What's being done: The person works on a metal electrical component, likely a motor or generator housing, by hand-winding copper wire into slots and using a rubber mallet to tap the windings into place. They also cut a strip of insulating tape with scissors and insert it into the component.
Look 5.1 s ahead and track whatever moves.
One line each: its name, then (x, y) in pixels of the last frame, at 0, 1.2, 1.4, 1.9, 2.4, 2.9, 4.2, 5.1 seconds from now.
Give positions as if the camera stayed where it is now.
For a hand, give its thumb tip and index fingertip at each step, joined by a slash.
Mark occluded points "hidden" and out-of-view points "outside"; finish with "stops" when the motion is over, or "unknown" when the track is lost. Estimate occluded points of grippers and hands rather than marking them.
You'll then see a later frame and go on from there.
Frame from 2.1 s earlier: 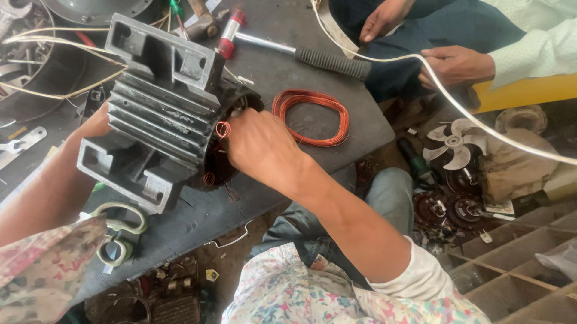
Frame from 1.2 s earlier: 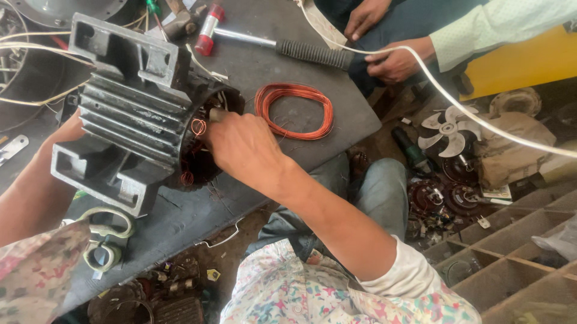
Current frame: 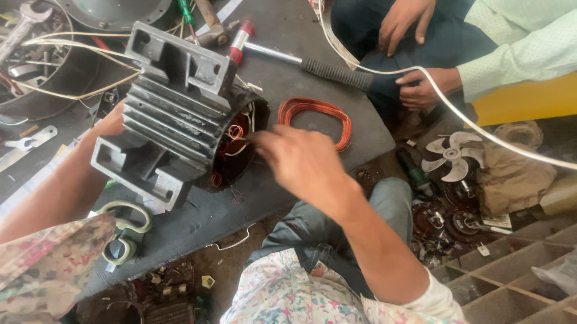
yellow-handled screwdriver: (247, 139) (301, 98) (301, 98) (301, 98) (301, 98) (301, 98) hidden (233, 140)
finned grey motor housing: (177, 121) (195, 126) (197, 130) (192, 135) (193, 135) (189, 132) (180, 118) (189, 114)
left hand: (145, 108)/(154, 102) (162, 123)/(160, 91) (148, 129)/(162, 89) (139, 135)/(153, 97) (137, 135)/(150, 99) (146, 127)/(148, 96) (152, 114)/(162, 102) (162, 113)/(169, 97)
right hand: (262, 153)/(259, 144) (237, 158)/(229, 146) (238, 151)/(229, 143) (237, 151)/(235, 142) (244, 155)/(238, 145) (241, 150)/(236, 141) (240, 155)/(235, 147) (246, 151)/(234, 145)

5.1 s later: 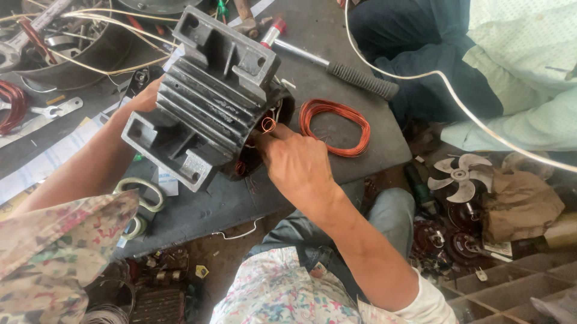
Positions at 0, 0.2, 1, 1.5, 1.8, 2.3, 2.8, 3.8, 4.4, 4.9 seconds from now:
yellow-handled screwdriver: (256, 135) (256, 139) hidden hidden hidden hidden hidden (260, 142) (261, 144) (266, 146)
finned grey motor housing: (209, 103) (211, 106) (198, 105) (187, 107) (185, 108) (180, 109) (189, 110) (204, 112) stops
left hand: (183, 100)/(192, 84) (183, 95)/(190, 79) (178, 110)/(185, 100) (165, 99)/(173, 92) (169, 103)/(173, 99) (161, 100)/(167, 96) (166, 105)/(173, 97) (175, 100)/(185, 89) (176, 96)/(186, 88) (176, 104)/(186, 94)
right hand: (268, 147)/(257, 140) (267, 149)/(255, 140) (262, 140)/(260, 131) (262, 147)/(258, 143) (269, 150)/(264, 145) (260, 144)/(259, 139) (273, 155)/(267, 147) (273, 155)/(264, 145) (268, 156)/(268, 146) (270, 154)/(270, 147)

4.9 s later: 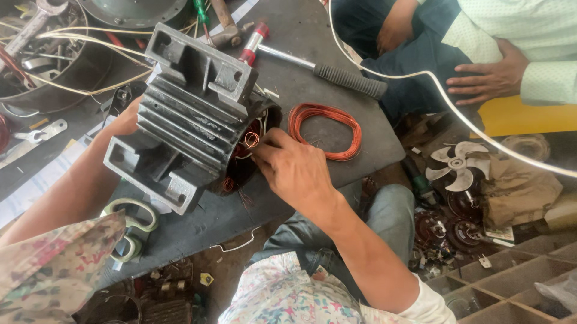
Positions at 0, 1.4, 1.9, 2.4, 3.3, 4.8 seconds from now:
finned grey motor housing: (189, 122) (192, 126) (201, 129) (202, 127) (208, 125) (217, 121)
left hand: (163, 114)/(173, 103) (165, 115)/(169, 99) (169, 116)/(171, 91) (172, 117)/(171, 88) (177, 112)/(177, 86) (181, 112)/(180, 87)
right hand: (257, 159)/(256, 153) (256, 153)/(252, 146) (274, 163)/(276, 166) (265, 153)/(261, 149) (265, 156)/(271, 157) (263, 152)/(272, 156)

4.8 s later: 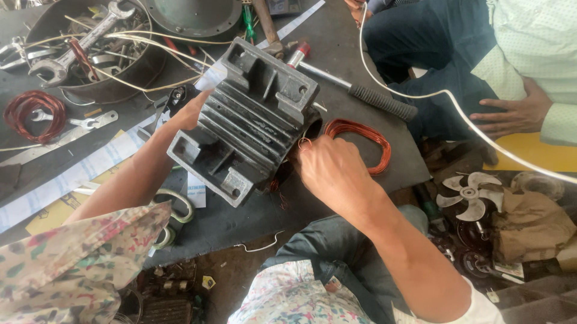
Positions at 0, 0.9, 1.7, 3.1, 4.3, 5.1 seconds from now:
yellow-handled screwdriver: hidden hidden hidden (336, 126) (352, 135) (352, 135)
finned grey motor housing: (248, 126) (239, 123) (224, 122) (235, 125) (247, 137) (253, 139)
left hand: (217, 114)/(219, 91) (214, 114)/(221, 93) (200, 109)/(208, 100) (211, 109)/(215, 89) (205, 107)/(217, 88) (204, 118)/(219, 92)
right hand: (307, 158)/(314, 163) (295, 154)/(300, 150) (304, 168)/(297, 157) (331, 146)/(338, 127) (290, 164)/(296, 161) (296, 165)/(299, 155)

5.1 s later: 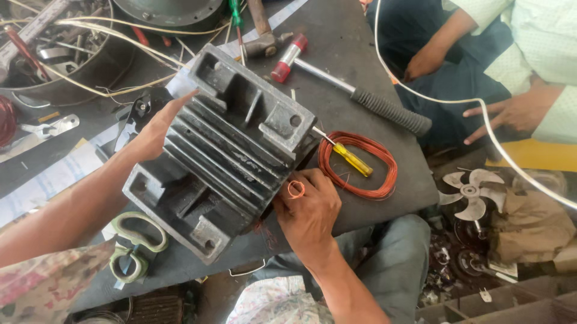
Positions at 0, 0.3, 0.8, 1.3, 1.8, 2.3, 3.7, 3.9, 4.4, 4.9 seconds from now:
green-handled scissors: (132, 243) (132, 243) (132, 243) (132, 243) (132, 243) (78, 245) (248, 265) (245, 276) (243, 274) (239, 277)
small white insulation paper strip: (164, 225) (164, 225) (164, 225) (164, 225) (161, 210) (133, 214) (142, 239) (156, 240) (175, 239) (168, 242)
finned grey motor housing: (227, 155) (224, 155) (209, 163) (197, 166) stops
left hand: (174, 123)/(191, 93) (174, 128)/(187, 97) (186, 119)/(185, 85) (175, 244)/(119, 205) (163, 228)/(122, 177) (125, 231)/(74, 201) (148, 265)/(108, 231) (163, 265)/(122, 229) (178, 265)/(136, 224) (174, 265)/(117, 223)
right hand: (275, 192)/(278, 184) (273, 193)/(279, 186) (271, 198)/(269, 189) (210, 323)/(203, 322) (181, 308)/(160, 297) (170, 298)/(149, 291) outside/(242, 261) outside/(247, 274) (245, 321)/(241, 270) outside/(239, 275)

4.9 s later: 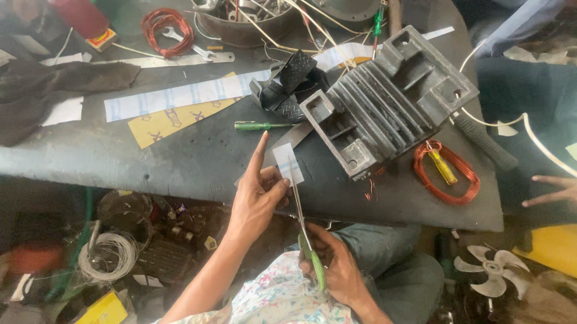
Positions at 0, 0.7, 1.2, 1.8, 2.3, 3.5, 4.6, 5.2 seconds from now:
green-handled scissors: (304, 229) (304, 231) (304, 230) (303, 212) (299, 197) (276, 142) stops
small white insulation paper strip: (288, 165) (288, 167) (290, 167) (295, 168) (292, 169) (274, 199) (380, 265) (383, 259)
left hand: (287, 182)/(262, 131) (285, 185)/(258, 131) (286, 185)/(258, 133) (291, 188)/(267, 135) (289, 187)/(267, 134) (261, 224)/(244, 161) (376, 273)/(397, 231) (379, 263)/(403, 228)
right hand: (297, 266)/(302, 228) (303, 268)/(303, 227) (302, 266)/(303, 229) (299, 248)/(300, 215) (293, 233)/(296, 204) (280, 205)/(279, 179) (381, 274)/(391, 270) (381, 266)/(390, 264)

